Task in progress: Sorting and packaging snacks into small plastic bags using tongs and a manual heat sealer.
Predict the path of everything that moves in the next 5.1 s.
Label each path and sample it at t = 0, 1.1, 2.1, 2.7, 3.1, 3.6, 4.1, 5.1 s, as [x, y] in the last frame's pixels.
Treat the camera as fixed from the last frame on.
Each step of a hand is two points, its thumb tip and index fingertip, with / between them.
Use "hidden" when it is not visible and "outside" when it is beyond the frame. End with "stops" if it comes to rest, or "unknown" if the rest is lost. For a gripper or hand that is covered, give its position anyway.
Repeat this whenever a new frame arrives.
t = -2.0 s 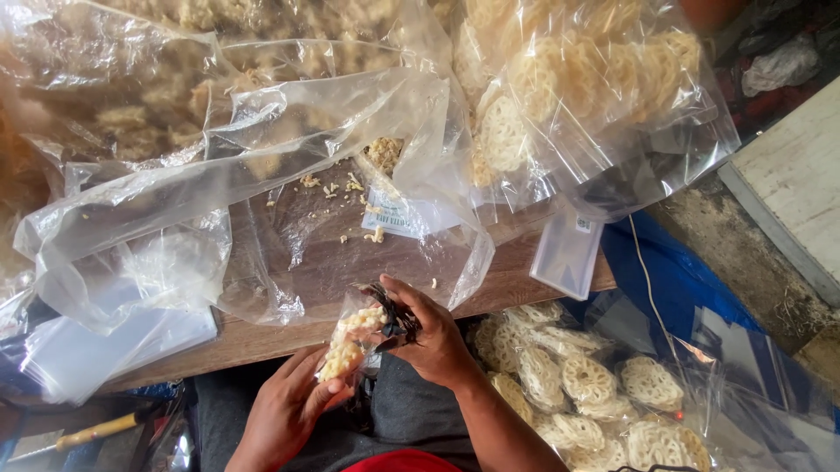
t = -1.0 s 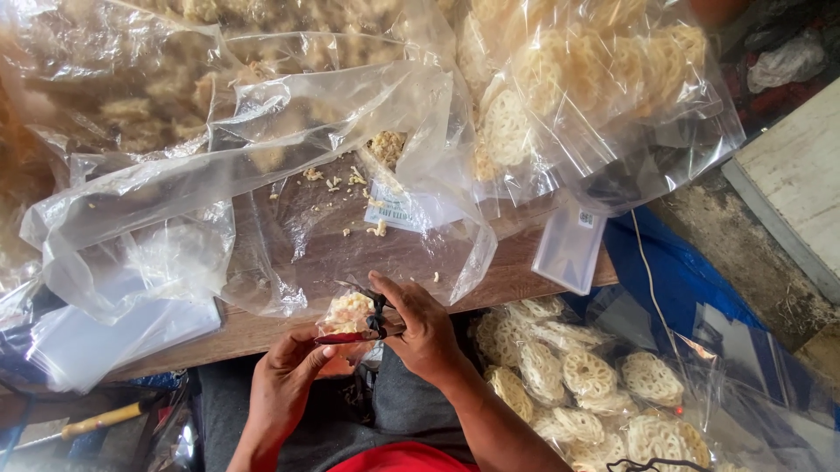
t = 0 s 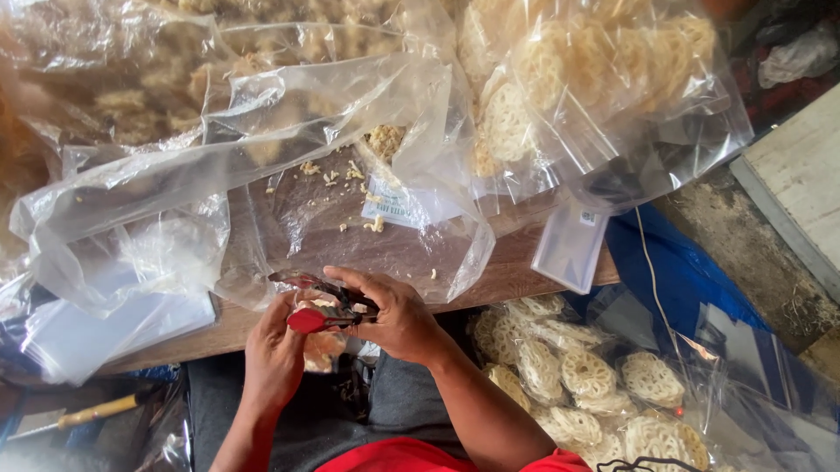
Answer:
red-tipped metal tongs: [336, 303] [371, 253] [348, 259] [327, 275] [318, 298] [324, 297] [348, 283] [383, 225]
small clear plastic snack bag: [322, 336] [359, 332] [326, 345] [284, 361] [282, 374] [289, 376] [302, 368] [259, 372]
left hand: [308, 311]/[315, 295] [334, 292]/[343, 289] [309, 306]/[313, 309] [309, 342]/[285, 318] [296, 350]/[279, 340] [310, 347]/[292, 342] [321, 366]/[289, 311] [223, 338]/[233, 341]
right hand: [339, 336]/[331, 270] [355, 281]/[362, 243] [327, 304]/[335, 284] [288, 316]/[296, 274] [284, 339]/[289, 293] [293, 338]/[298, 295] [311, 322]/[321, 281] [388, 249]/[393, 214]

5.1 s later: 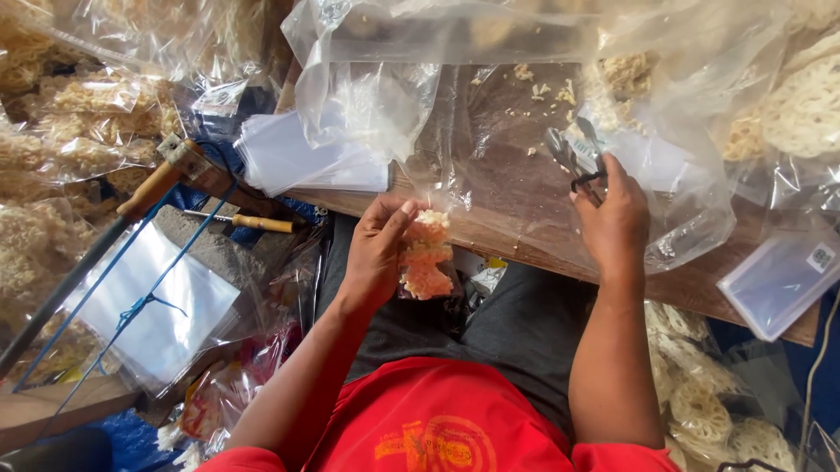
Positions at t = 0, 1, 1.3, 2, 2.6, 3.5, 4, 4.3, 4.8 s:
red-tipped metal tongs: [583, 164] [561, 189] stops
small clear plastic snack bag: [425, 252] [369, 274] [344, 294] [256, 288] [197, 291] [174, 300] [170, 302] [168, 302] [374, 271]
left hand: [410, 206]/[414, 213] [336, 247]/[335, 236] [281, 259]/[298, 255] [211, 297]/[214, 288] [156, 301]/[154, 292] [75, 320]/[68, 342] [66, 321]/[63, 344] [68, 332]/[61, 352] [348, 277]/[330, 240]
right hand: [576, 193]/[604, 157] [382, 234]/[374, 228] [356, 230]/[350, 229] [276, 243]/[270, 242] [202, 254]/[197, 250] [127, 238]/[159, 220] [124, 241]/[158, 225] [128, 241]/[158, 224] [358, 239]/[380, 224]

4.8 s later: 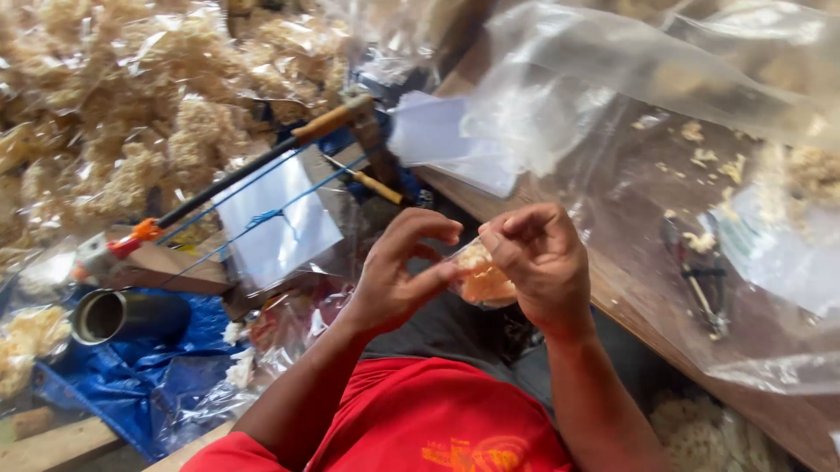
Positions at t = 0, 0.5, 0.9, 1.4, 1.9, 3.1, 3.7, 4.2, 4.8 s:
red-tipped metal tongs: [698, 275] [698, 275] [698, 275] [698, 275] [698, 275] [698, 275] [698, 275] [741, 293] [822, 254]
small clear plastic snack bag: [486, 273] [579, 323] hidden hidden hidden hidden hidden hidden hidden
small clear plastic snack bag: hidden hidden hidden hidden hidden [565, 376] [551, 349] [516, 316] [506, 301]
left hand: [460, 269]/[456, 228] [561, 294]/[568, 287] [163, 193]/[236, 120] [457, 279]/[476, 263] [493, 149]/[487, 146] [556, 357]/[561, 354] [530, 329]/[535, 335] [502, 302]/[508, 291] [493, 287]/[499, 279]
right hand: [482, 237]/[509, 231] [646, 291]/[628, 290] [628, 315]/[616, 285] [560, 388]/[550, 394] [558, 385]/[559, 361] [582, 364]/[582, 361] [649, 340]/[684, 310] [731, 320]/[750, 321] [803, 269]/outside

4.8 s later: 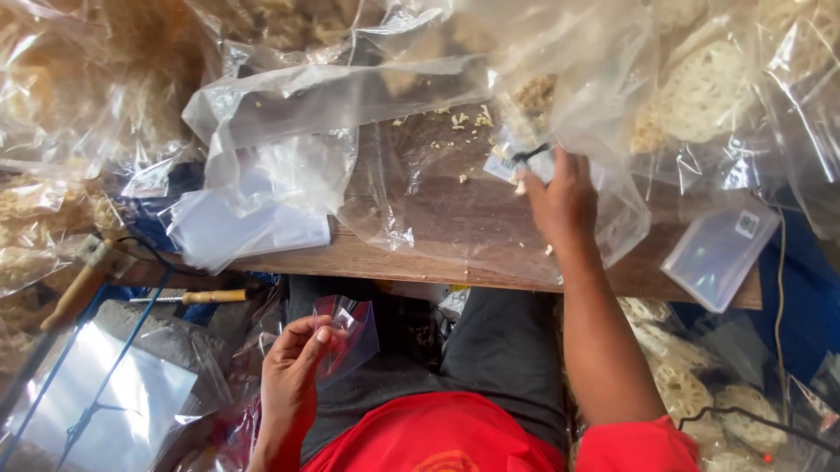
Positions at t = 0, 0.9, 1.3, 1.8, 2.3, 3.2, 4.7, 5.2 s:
red-tipped metal tongs: [528, 155] [474, 186] [449, 166] [494, 212] [483, 224] [434, 120] [518, 257] [502, 259]
small clear plastic snack bag: [344, 336] [328, 288] [329, 224] [388, 218] [404, 250] [373, 353] [407, 291] [403, 308]
pale crunchy snack piece: hidden [424, 147] [413, 154] [440, 202] [424, 216] [338, 308] [406, 276] [407, 307]
left hand: [322, 334]/[328, 321] [317, 291]/[303, 275] [337, 226]/[323, 212] [395, 229]/[379, 209] [399, 239]/[407, 228] [313, 316]/[338, 286] [410, 292]/[404, 249] [424, 291]/[421, 256]
right hand: [523, 173]/[556, 148] [475, 206]/[494, 173] [463, 178]/[468, 168] [532, 231]/[524, 203] [517, 246]/[504, 214] [427, 135]/[441, 119] [556, 274]/[532, 238] [535, 266]/[512, 245]

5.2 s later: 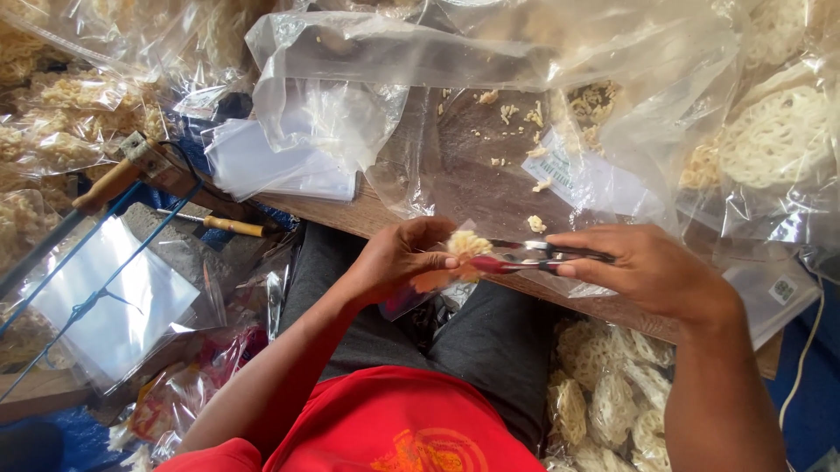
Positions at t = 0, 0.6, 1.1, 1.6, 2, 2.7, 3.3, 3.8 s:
red-tipped metal tongs: [535, 256] [533, 149] [496, 113] [505, 117] [548, 175] [626, 225] [632, 208] [616, 200]
small clear plastic snack bag: [427, 278] [385, 325] [340, 299] [406, 223] [423, 203] [463, 225] [493, 218] [476, 227]
pale crunchy snack piece: [430, 278] [377, 356] [345, 330] hidden hidden hidden hidden hidden
pale crunchy snack piece: [467, 249] [389, 307] [335, 280] [406, 222] [414, 203] [456, 226] [474, 218] [466, 220]
pale crunchy snack piece: hidden hidden [463, 51] [478, 73] [505, 129] [536, 200] [531, 202] [510, 201]
left hand: [452, 266]/[456, 232] [371, 278]/[402, 269] [334, 321]/[332, 258] [406, 256]/[388, 182] [416, 244]/[411, 172] [436, 250]/[447, 195] [490, 243]/[492, 189] [483, 240]/[492, 196]
right hand: [571, 269]/[551, 243] [523, 171]/[548, 148] [498, 136]/[516, 116] [512, 128]/[520, 124] [574, 202]/[577, 176] [678, 264]/[663, 210] [682, 237]/[662, 189] [684, 233]/[649, 185]

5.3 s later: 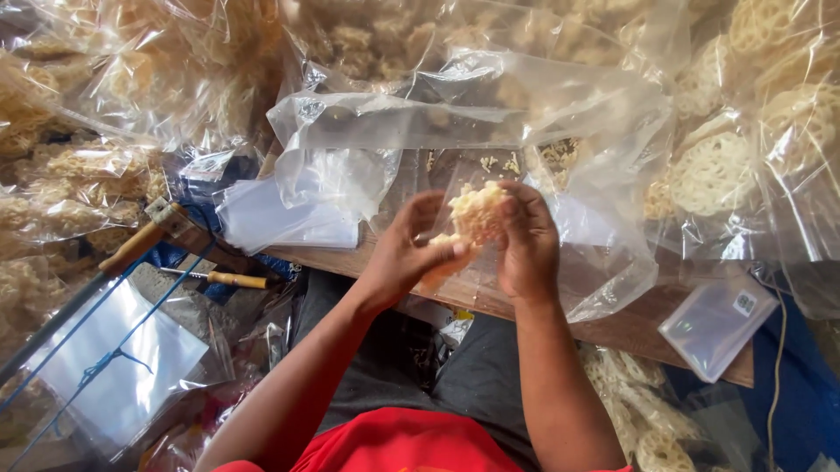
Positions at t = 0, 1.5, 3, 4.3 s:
small clear plastic snack bag: [459, 243] [448, 283] [406, 269] [337, 307]
left hand: [473, 254]/[448, 196] [458, 261]/[465, 232] [386, 232]/[369, 223] [283, 280]/[279, 278]
right hand: [511, 203]/[505, 185] [458, 262]/[458, 249] [439, 227]/[434, 235] [367, 266]/[377, 272]

